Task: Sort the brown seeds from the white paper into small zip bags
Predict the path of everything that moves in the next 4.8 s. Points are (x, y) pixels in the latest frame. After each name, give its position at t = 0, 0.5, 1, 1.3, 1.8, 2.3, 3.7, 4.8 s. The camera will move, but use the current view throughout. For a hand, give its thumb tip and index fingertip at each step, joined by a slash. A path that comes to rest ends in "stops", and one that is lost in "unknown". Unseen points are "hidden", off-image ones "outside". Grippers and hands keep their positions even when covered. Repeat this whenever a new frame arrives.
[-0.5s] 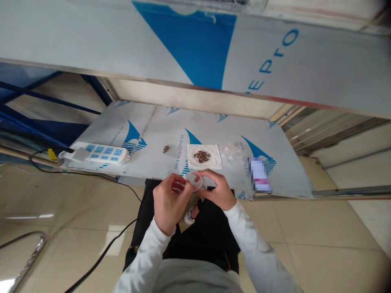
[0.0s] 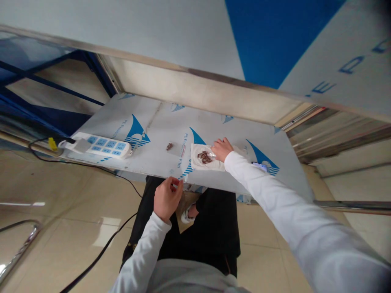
small clear zip bag: (210, 153) (207, 152) (237, 154) hidden hidden hidden hidden hidden
small clear zip bag: (170, 146) (170, 146) (172, 146) (175, 156) (204, 196) (206, 197) (206, 156) hidden
left hand: (182, 181)/(180, 186) (180, 163)/(178, 164) (180, 152)/(179, 154) (178, 156)/(178, 158) (211, 199)/(209, 201) (210, 202)/(207, 208) (186, 167)/(185, 176) (189, 171)/(187, 176)
right hand: (215, 154)/(214, 153) (210, 152)/(209, 152) (235, 155)/(244, 144) (247, 162)/(246, 156) (213, 201)/(208, 193) (208, 209)/(202, 213) (212, 158)/(208, 152) (231, 157)/(236, 150)

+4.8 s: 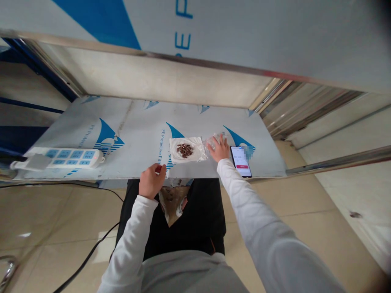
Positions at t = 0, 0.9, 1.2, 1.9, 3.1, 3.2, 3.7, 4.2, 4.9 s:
pile of clear zip bags: (215, 144) (160, 136) (142, 134) (143, 144) stops
small clear zip bag: hidden hidden hidden hidden hidden (130, 147) (118, 153) (154, 172) (183, 177)
left hand: (166, 166)/(165, 172) (170, 162)/(171, 171) (131, 162)/(136, 169) (160, 155)/(161, 162) (160, 146)/(155, 148) (141, 149)/(137, 152) (124, 156)/(122, 158) (146, 177)/(151, 184) (184, 186)/(185, 191)

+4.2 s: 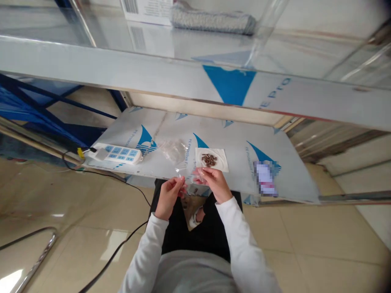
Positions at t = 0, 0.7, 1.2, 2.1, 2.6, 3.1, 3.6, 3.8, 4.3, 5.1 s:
small clear zip bag: (190, 174) (215, 182) (216, 206) (206, 183) (200, 180) (202, 167) stops
left hand: (184, 177)/(185, 185) (217, 190)/(216, 195) (214, 204)/(212, 210) (210, 190)/(211, 175) (208, 182)/(203, 174) (209, 169)/(204, 161) (212, 166)/(210, 159) (214, 165)/(208, 158) (214, 168)/(206, 159) (210, 168)/(206, 159)
right hand: (199, 170)/(196, 170) (220, 189)/(216, 190) (225, 207)/(216, 199) (209, 183)/(210, 183) (211, 161)/(209, 157) (211, 155)/(208, 154) (206, 162)/(202, 161) (212, 157)/(208, 154) (214, 166)/(211, 165) (216, 163)/(213, 162)

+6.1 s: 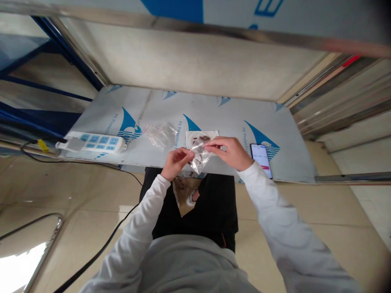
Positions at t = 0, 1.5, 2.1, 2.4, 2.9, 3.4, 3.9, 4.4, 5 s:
small clear zip bag: (199, 158) (194, 153) (194, 154) (196, 157) (194, 163) (195, 166) (196, 171) (197, 173) (203, 176)
left hand: (195, 154)/(193, 156) (191, 153)/(191, 151) (192, 154)/(193, 151) (191, 153)/(191, 152) (191, 157)/(190, 157) (193, 161)/(193, 158) (196, 164)/(196, 162) (202, 170)/(200, 167) (203, 168)/(206, 171)
right hand: (206, 148)/(203, 148) (204, 150)/(201, 150) (200, 155)/(199, 147) (200, 155)/(200, 142) (199, 159)/(199, 156) (198, 163)/(198, 160) (200, 168)/(200, 167) (202, 170)/(200, 170) (209, 169)/(206, 171)

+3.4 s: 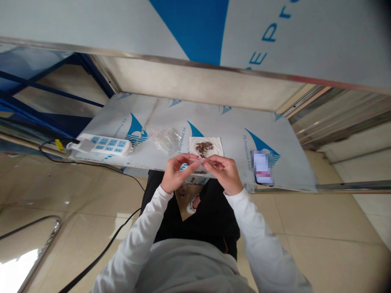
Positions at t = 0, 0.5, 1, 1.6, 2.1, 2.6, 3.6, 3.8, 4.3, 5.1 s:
small clear zip bag: (200, 167) (201, 172) (202, 174) (206, 177) (210, 172) (233, 153) stops
small clear zip bag: hidden hidden hidden hidden hidden (161, 144) (193, 170) (197, 173) (197, 174) (189, 165)
left hand: (198, 163)/(198, 161) (201, 166)/(201, 165) (205, 172)/(204, 169) (207, 170)/(210, 173) (199, 162)/(205, 170) (166, 147)/(162, 149) (193, 167)/(191, 173) (193, 172)/(192, 178) (201, 178)/(200, 169) (196, 165)/(194, 157)
right hand: (203, 165)/(202, 163) (204, 170)/(204, 169) (206, 172)/(204, 172) (212, 171)/(210, 173) (224, 166)/(221, 163) (235, 146)/(241, 140) (198, 168)/(197, 166) (205, 171)/(198, 171) (202, 166)/(201, 165) (206, 156)/(203, 154)

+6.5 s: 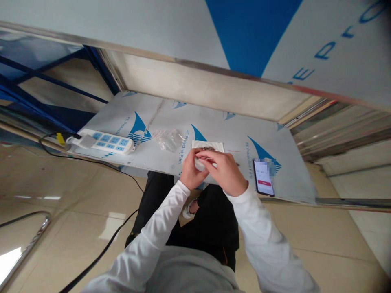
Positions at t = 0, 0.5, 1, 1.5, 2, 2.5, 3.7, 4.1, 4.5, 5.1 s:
small clear zip bag: (200, 164) (187, 167) (192, 167) (201, 167) (205, 175) (200, 173) (192, 169) (197, 173) (197, 174) (201, 181)
left hand: (209, 164)/(204, 154) (197, 164)/(190, 156) (202, 165)/(197, 156) (210, 172)/(204, 151) (196, 171)/(193, 172) (196, 166)/(195, 166) (187, 165)/(186, 164) (195, 171)/(196, 169) (196, 171)/(197, 167) (199, 173)/(195, 174)
right hand: (204, 158)/(197, 155) (208, 158)/(205, 157) (209, 154)/(206, 152) (201, 168)/(199, 168) (217, 165)/(214, 165) (216, 156)/(214, 154) (212, 153)/(210, 151) (206, 167)/(200, 165) (208, 166)/(199, 166) (208, 171)/(209, 171)

